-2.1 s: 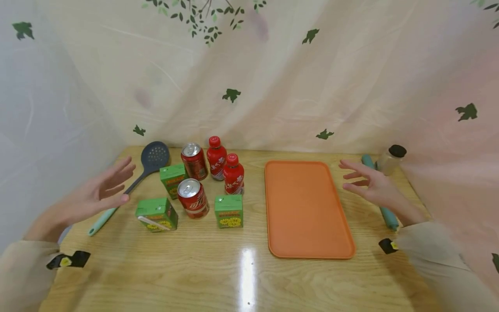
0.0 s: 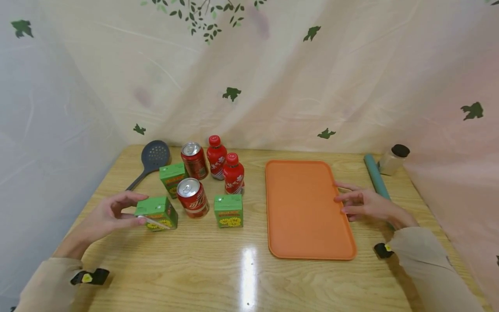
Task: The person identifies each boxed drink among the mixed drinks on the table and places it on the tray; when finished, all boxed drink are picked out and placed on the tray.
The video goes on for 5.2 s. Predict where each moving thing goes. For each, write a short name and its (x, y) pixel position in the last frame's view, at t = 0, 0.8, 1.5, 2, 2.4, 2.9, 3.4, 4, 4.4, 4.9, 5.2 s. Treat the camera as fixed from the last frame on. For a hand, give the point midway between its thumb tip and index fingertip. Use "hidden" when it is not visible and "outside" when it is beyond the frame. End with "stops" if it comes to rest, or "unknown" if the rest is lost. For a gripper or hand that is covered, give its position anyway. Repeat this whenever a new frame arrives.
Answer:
green juice box with yellow flowers: (157, 213) (157, 213) (155, 212) (149, 206) (145, 196) (156, 169) (198, 151) (233, 147) (260, 146) (296, 148) (308, 150)
left hand: (146, 210) (146, 210) (145, 210) (136, 204) (131, 192) (142, 161) (188, 142) (226, 135) (253, 136) (292, 139) (305, 142)

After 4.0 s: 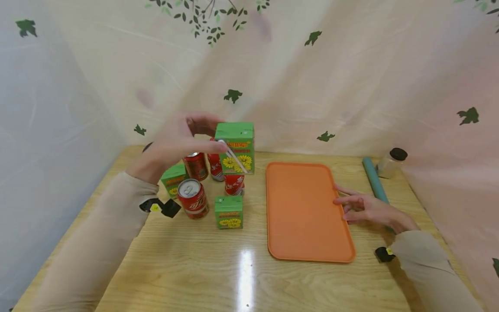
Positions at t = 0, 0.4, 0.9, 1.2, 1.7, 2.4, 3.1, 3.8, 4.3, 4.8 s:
green juice box with yellow flowers: (235, 148) (262, 148) (297, 149) (309, 152) (313, 158) (306, 166) stops
left hand: (228, 136) (255, 137) (294, 141) (306, 144) (311, 151) (304, 159) (306, 161) (305, 162) (316, 150) (276, 153)

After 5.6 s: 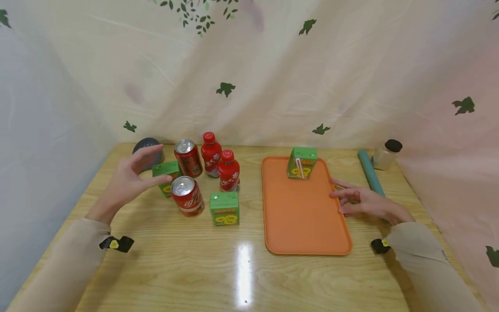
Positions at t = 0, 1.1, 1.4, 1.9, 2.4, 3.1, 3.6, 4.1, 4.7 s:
green juice box with yellow flowers: (167, 177) (166, 176) (167, 176) (166, 176) (166, 177) (158, 169) (158, 159) (168, 145) (197, 137)
left hand: (168, 163) (170, 179) (170, 180) (168, 179) (164, 177) (153, 168) (153, 156) (161, 142) (189, 133)

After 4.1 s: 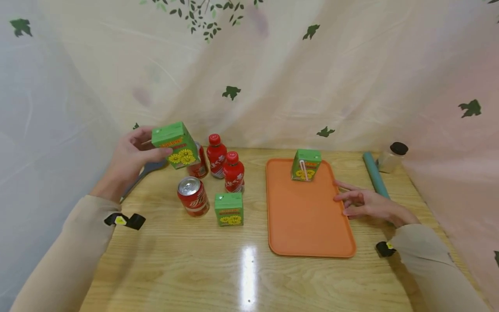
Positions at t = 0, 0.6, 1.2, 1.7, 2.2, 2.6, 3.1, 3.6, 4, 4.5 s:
green juice box with yellow flowers: (176, 146) (202, 138) (258, 147) (292, 157) (314, 169) (318, 178) (315, 185) (312, 192) stops
left hand: (169, 143) (196, 135) (252, 139) (286, 150) (310, 163) (316, 174) (312, 179) (311, 186) (309, 189) (307, 189)

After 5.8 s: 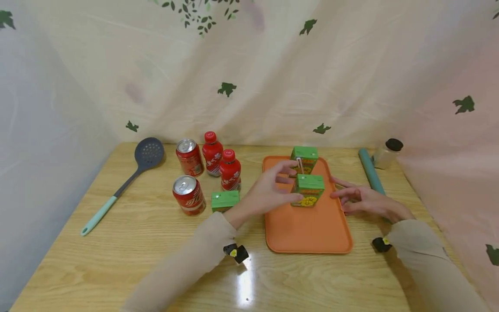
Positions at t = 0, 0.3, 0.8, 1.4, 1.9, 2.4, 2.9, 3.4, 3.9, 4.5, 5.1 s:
green juice box with yellow flowers: (225, 201) (225, 201) (225, 201) (228, 207) (229, 209) (229, 210) (229, 211) (241, 208) (276, 206) (300, 205) (307, 206)
left hand: (301, 179) (269, 179) (226, 196) (224, 206) (225, 209) (224, 209) (225, 209) (236, 206) (269, 203) (295, 202) (304, 203)

